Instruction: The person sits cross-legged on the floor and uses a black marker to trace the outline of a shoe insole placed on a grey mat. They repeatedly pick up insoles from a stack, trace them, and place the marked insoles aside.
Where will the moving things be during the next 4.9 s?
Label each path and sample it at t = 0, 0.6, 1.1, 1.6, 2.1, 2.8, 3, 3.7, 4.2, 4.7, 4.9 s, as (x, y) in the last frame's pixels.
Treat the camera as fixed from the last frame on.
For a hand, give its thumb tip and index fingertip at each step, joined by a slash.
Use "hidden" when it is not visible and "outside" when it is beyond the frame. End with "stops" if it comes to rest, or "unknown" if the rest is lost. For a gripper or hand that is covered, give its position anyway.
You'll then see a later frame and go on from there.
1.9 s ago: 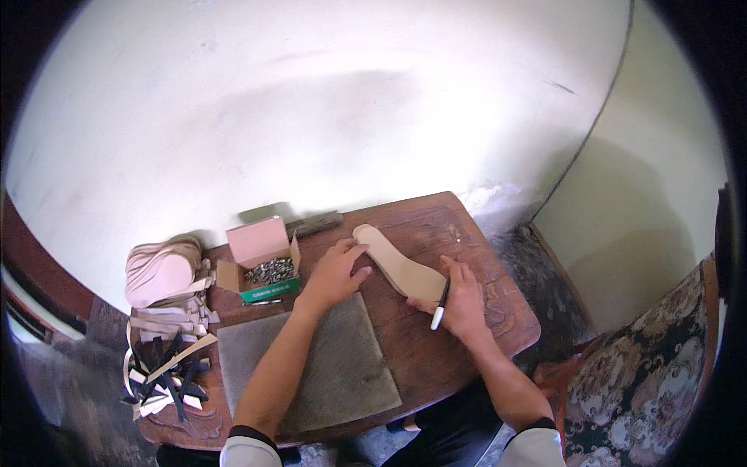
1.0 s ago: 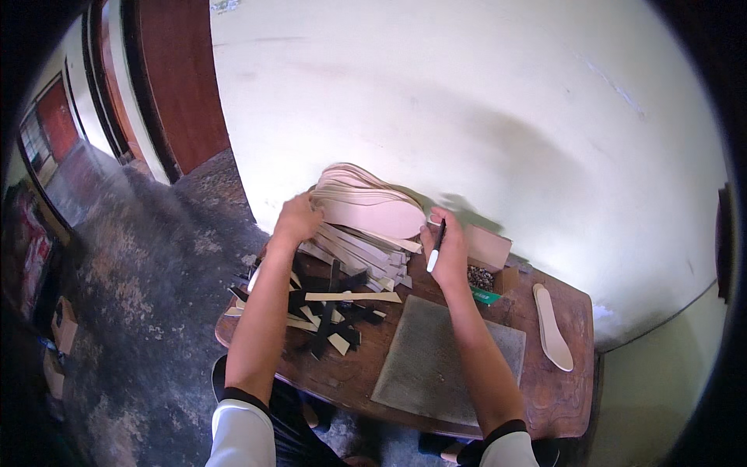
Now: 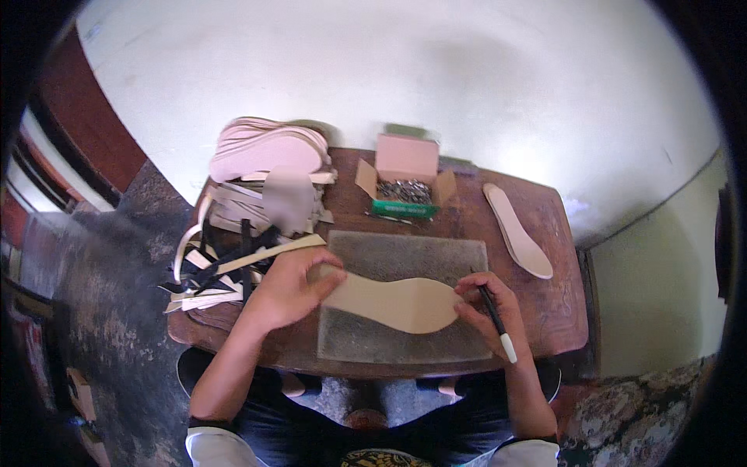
black marker with white cap: (495, 318) (464, 325) (459, 329) (457, 342) (454, 340) stops
beige shoe insole: (383, 299) (393, 334) (391, 340) stops
left hand: (341, 275)/(338, 264) (383, 352)/(392, 326) (380, 360)/(389, 335) stops
right hand: (457, 306)/(461, 284) (449, 308)/(446, 288) (422, 315)/(419, 305) (417, 334)/(426, 327) (414, 333)/(421, 326) (414, 332)/(421, 324) (414, 333)/(421, 324) (414, 332)/(422, 323) stops

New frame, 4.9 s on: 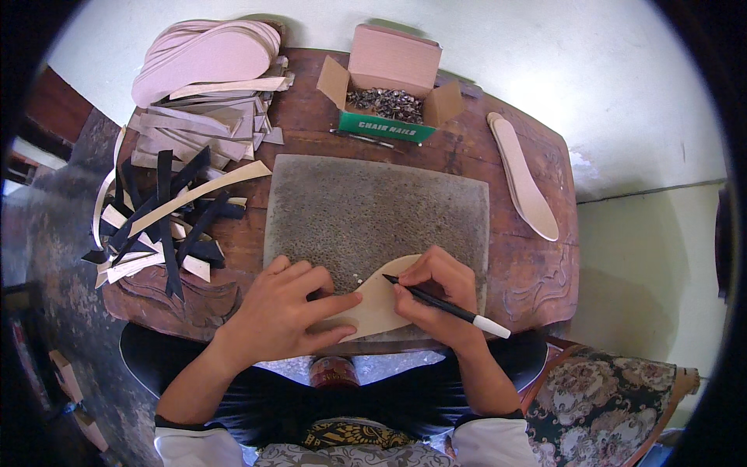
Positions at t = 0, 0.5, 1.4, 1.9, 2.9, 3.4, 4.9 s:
right hand: (398, 291)/(407, 283) (400, 289)/(408, 281) (400, 288)/(408, 281) (398, 290)/(409, 280) (411, 279)/(424, 275) stops

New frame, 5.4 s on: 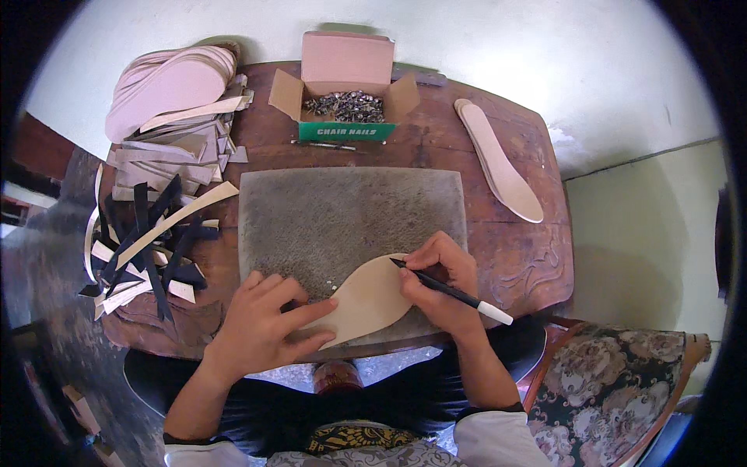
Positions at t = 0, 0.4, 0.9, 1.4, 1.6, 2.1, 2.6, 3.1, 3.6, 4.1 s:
black marker with white cap: (452, 292) (446, 292) (444, 292) (445, 292) (445, 292) (456, 286) (436, 320) (436, 312) stops
beige shoe insole: (348, 308) (347, 308) (347, 307) (347, 307) (347, 308) (349, 309) (335, 267) stops
right hand: (401, 273)/(412, 267) (397, 274)/(408, 269) (398, 274)/(407, 269) (399, 275)/(407, 268) (399, 275)/(407, 269) (401, 272)/(414, 263) (383, 303)/(394, 294) stops

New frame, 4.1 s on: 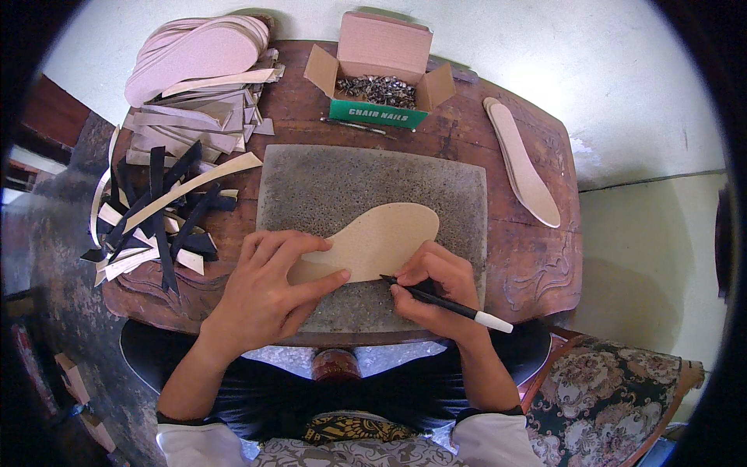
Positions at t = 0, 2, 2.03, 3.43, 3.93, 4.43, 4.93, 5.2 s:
black marker with white cap: (447, 304) (461, 294) (461, 294) (458, 293) (459, 292) (481, 273) stops
right hand: (395, 292)/(408, 284) (408, 282)/(422, 275) (408, 283)/(422, 275) (405, 285)/(418, 277) (407, 282)/(420, 274) (427, 267)/(439, 259) stops

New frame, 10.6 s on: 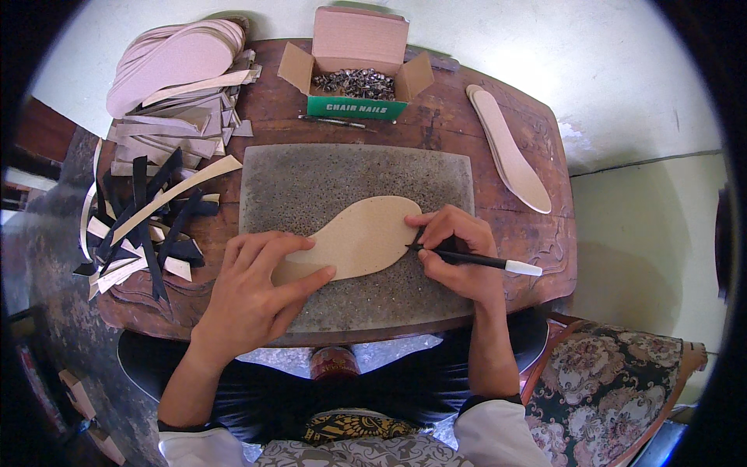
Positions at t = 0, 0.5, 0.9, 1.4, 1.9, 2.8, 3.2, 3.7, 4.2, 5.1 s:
black marker with white cap: (474, 259) (510, 241) (444, 264) (486, 284) (552, 228) (522, 232) (281, 122) (255, 102) (299, 81) (465, 245)
beige shoe insole: hidden (340, 245) (346, 253) (387, 240) (518, 153) stops
beige shoe insole: (170, 68) (170, 68) (170, 68) (170, 68) (170, 68) (170, 68) (170, 68) (174, 72) (153, 68) (353, 292)
right hand: (421, 254)/(431, 248) (469, 214)/(470, 207) (403, 281)/(411, 210) (442, 283)/(472, 223) (526, 210)/(562, 190) (494, 201)/(522, 174) (243, 103)/(248, 60) (238, 89)/(244, 51) (255, 51)/(268, 24) (433, 220)/(434, 193)

